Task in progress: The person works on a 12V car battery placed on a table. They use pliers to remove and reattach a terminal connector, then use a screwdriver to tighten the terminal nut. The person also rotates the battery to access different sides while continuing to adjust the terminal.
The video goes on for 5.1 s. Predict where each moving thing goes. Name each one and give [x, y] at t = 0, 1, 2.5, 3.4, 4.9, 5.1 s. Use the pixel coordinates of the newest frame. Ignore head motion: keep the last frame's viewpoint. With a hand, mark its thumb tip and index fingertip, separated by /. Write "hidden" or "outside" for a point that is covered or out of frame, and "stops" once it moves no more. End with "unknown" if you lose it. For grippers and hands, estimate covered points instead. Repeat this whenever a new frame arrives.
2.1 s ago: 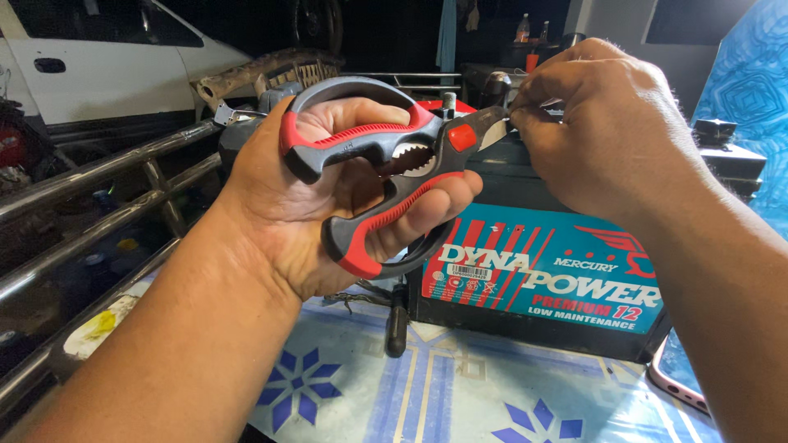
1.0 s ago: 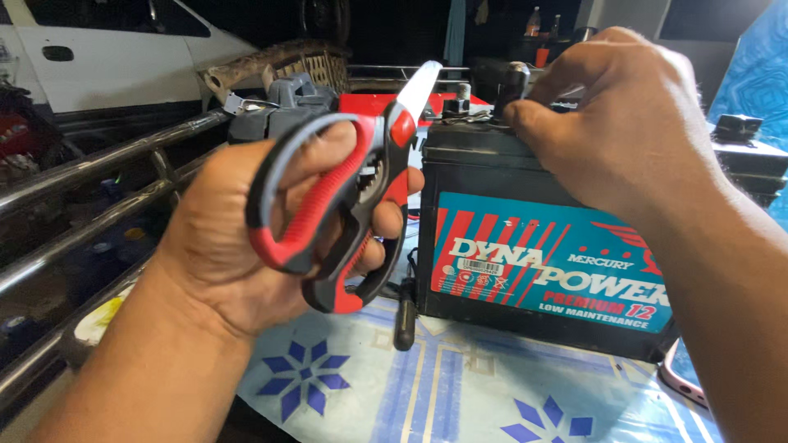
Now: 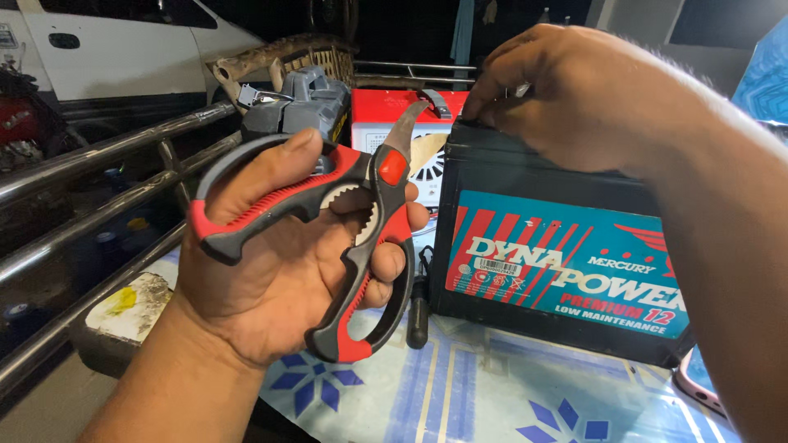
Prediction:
red and black scissors: [351, 215] [380, 237] [407, 159] [414, 161] [389, 200] [387, 253]
left hand: [300, 134]/[395, 174] [380, 193]/[429, 219] [366, 88]/[439, 137] [388, 99]/[445, 131] [358, 133]/[437, 166] [400, 221]/[405, 236]
right hand: [497, 120]/[479, 112] [504, 107]/[496, 102] [510, 107]/[514, 99] [510, 105]/[514, 101] [555, 75]/[568, 71] [529, 211]/[552, 212]

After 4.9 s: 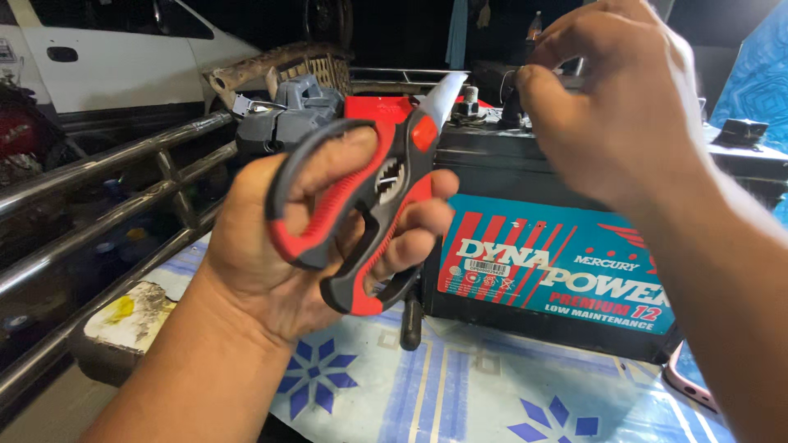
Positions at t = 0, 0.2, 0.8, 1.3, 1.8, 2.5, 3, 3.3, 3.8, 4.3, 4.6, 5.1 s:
red and black scissors: [379, 191] [381, 245] [378, 302] stops
black Dyna Power car battery: [573, 240] [573, 240] [573, 240] [588, 230] [581, 232] [566, 235] [568, 224] [578, 228] [569, 232] [553, 226] [543, 221] [543, 221]
left hand: [352, 134]/[427, 163] [394, 216]/[400, 232] [461, 236]/[435, 222] [552, 232]/[408, 186] [574, 191]/[423, 168] [607, 179]/[467, 174] [658, 314]/[497, 195] [562, 268]/[501, 156] [591, 204]/[491, 111] [531, 142]/[520, 142] [551, 120]/[536, 140] [523, 124]/[526, 129]
right hand: [535, 76]/[547, 72] [514, 204]/[536, 205] [681, 187]/[746, 138] [712, 155]/[652, 156] [776, 144]/[672, 149] [746, 151]/[675, 171] [711, 177]/[647, 164] [691, 176]/[647, 192] [669, 120]/[610, 100] [653, 131]/[612, 109] [645, 125]/[609, 106] [550, 145]/[540, 125]

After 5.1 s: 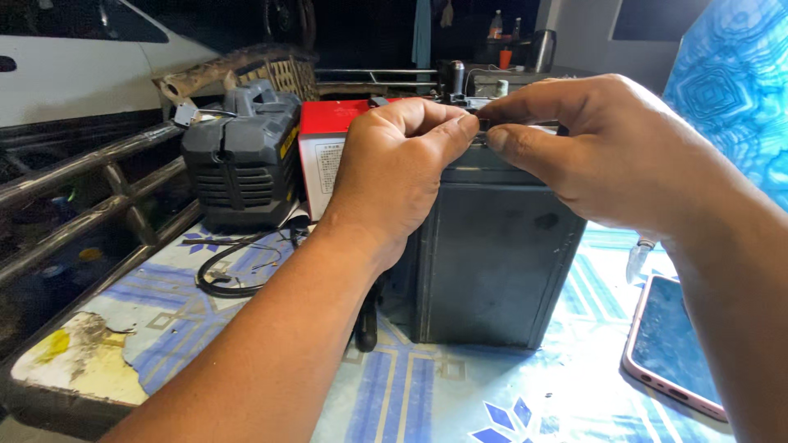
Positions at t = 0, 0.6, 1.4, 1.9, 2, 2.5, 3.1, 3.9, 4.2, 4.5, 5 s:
left hand: [471, 121]/[477, 126] [478, 117]/[473, 129] [472, 111]/[470, 133] [475, 113]/[468, 128] [475, 111]/[468, 129] [472, 115]/[471, 127] [476, 115]/[466, 131] [478, 109]/[469, 116] [452, 120]/[451, 133] [451, 101]/[443, 125] [489, 138]/[456, 104]
right hand: [503, 142]/[493, 121] [478, 159]/[480, 112] [486, 157]/[492, 117] [489, 160]/[479, 126] [473, 154]/[466, 105] [482, 161]/[479, 120] [499, 163]/[496, 125] [486, 161]/[483, 133] [491, 155]/[489, 115] [532, 88]/[525, 76] [518, 100]/[512, 104]

